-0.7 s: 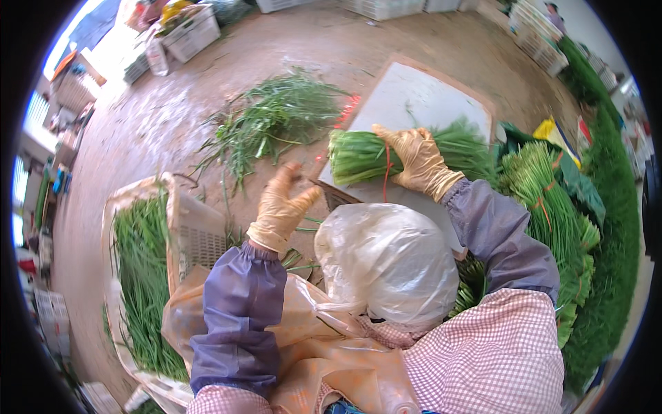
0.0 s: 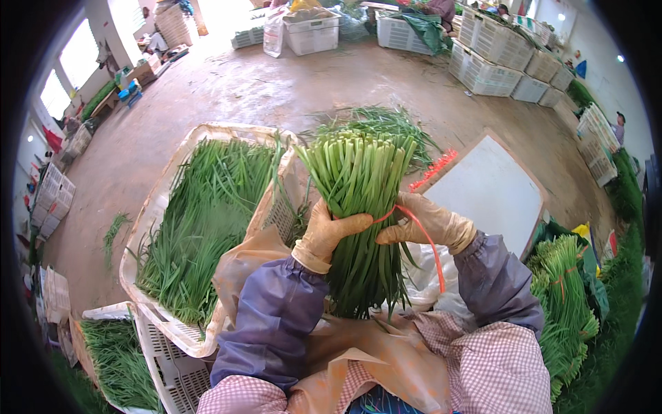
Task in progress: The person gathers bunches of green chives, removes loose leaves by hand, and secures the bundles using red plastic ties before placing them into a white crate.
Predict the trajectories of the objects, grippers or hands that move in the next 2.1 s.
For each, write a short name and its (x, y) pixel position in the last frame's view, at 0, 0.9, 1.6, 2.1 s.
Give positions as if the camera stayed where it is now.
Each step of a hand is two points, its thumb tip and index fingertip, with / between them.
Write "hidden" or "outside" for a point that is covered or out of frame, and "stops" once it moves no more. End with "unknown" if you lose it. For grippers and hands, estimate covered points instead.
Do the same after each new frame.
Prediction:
bunch of green chives with red tie: (362, 219) (390, 237) (397, 242) (389, 248)
left hand: (370, 221)/(366, 187) (408, 245)/(399, 207) (413, 241)/(399, 208) (399, 234)/(386, 214)
right hand: (381, 239)/(369, 187) (441, 225)/(437, 215) (422, 239)/(429, 228) (395, 253)/(396, 247)

